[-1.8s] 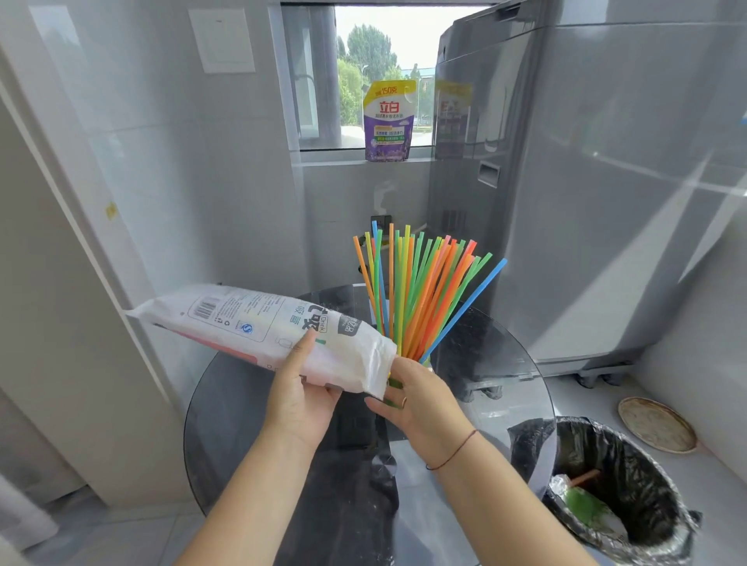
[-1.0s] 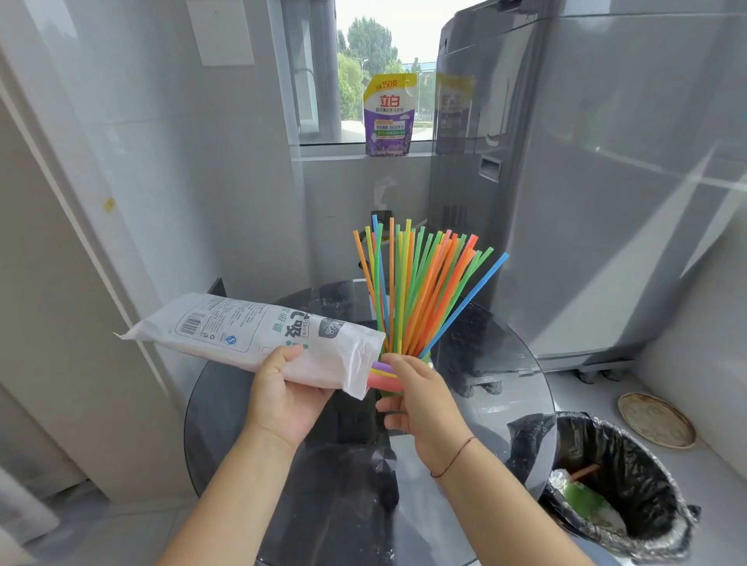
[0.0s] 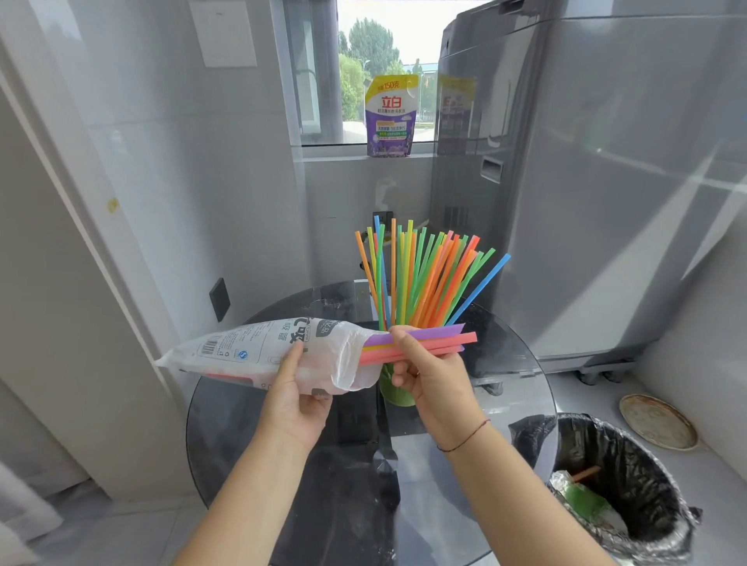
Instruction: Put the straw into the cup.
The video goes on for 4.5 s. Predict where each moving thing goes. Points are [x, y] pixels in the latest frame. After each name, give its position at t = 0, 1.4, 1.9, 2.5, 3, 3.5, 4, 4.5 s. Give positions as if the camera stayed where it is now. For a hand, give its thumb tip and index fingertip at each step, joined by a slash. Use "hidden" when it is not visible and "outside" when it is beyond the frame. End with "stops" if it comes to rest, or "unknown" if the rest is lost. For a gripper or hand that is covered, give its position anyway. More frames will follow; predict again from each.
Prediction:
white plastic straw wrapper: [275, 354] [260, 369] [265, 366] [266, 366] [277, 349] [279, 305] [280, 345] [296, 344]
bunch of purple, yellow and pink straws: [385, 348] [404, 316] [410, 316] stops
bunch of pink straws: hidden [341, 370] [347, 366] [349, 365] [390, 376] [391, 369] [392, 362] [387, 372]
left hand: [308, 339]/[303, 338] [292, 354]/[286, 361] [297, 352]/[290, 360] [297, 352]/[290, 361] [319, 337]/[312, 334] [345, 372]/[345, 311] [301, 337]/[311, 323] [289, 333]/[319, 335]
right hand: [396, 332]/[391, 331] [393, 328]/[413, 327] [423, 280]/[429, 288] [418, 286]/[428, 305] [422, 347]/[408, 358] [389, 373]/[376, 367] [384, 364]/[394, 361] [350, 392]/[355, 346]

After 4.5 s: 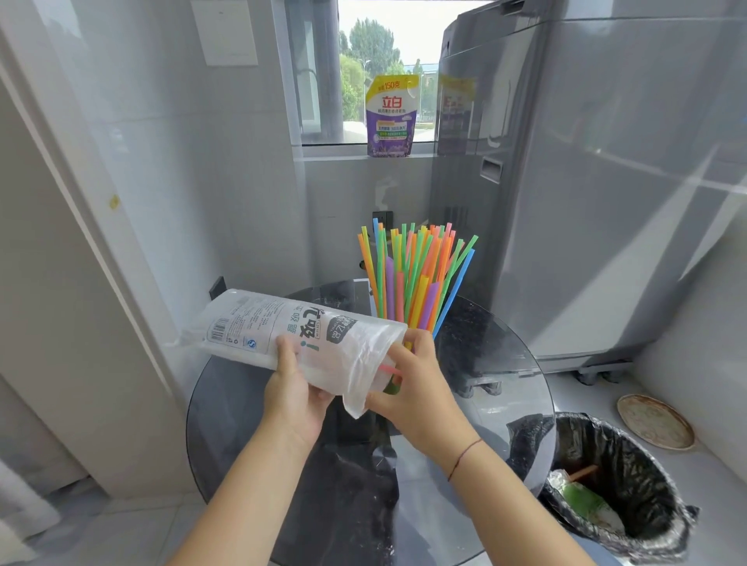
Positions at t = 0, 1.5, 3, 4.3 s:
white plastic straw wrapper: [296, 341] [295, 339] [272, 345] [259, 352]
bunch of pink straws: [386, 369] [397, 366] [398, 343] [431, 294]
left hand: [289, 331]/[319, 332] [305, 327]/[308, 323] [307, 336]/[297, 333] [291, 337]/[282, 345]
right hand: [350, 389]/[355, 343] [380, 363]/[371, 364] [418, 324]/[410, 324] [427, 285]/[433, 298]

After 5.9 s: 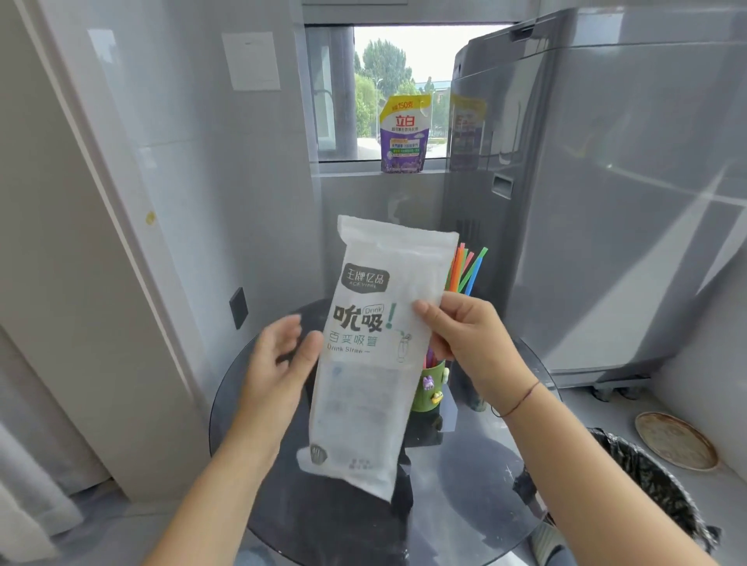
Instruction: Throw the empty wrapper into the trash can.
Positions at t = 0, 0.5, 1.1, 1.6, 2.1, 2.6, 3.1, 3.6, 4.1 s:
white plastic straw wrapper: [373, 356] [396, 415] [444, 371] [438, 373] [425, 400] [450, 419] [507, 392] [676, 438] [596, 499]
left hand: [314, 334]/[313, 320] [361, 327]/[372, 330] [403, 441]/[407, 437] [401, 432]/[394, 449] [386, 381]/[391, 373] [424, 385]/[436, 391] [482, 391]/[483, 383] [576, 406]/[588, 410] [592, 412]/[599, 412]
right hand: [418, 298]/[414, 321] [427, 320]/[431, 357] [478, 334]/[466, 350] [474, 328]/[458, 339] [467, 385]/[449, 379] [514, 378]/[501, 390] [543, 419]/[528, 410] [716, 469]/[728, 491] [635, 519]/[623, 518]

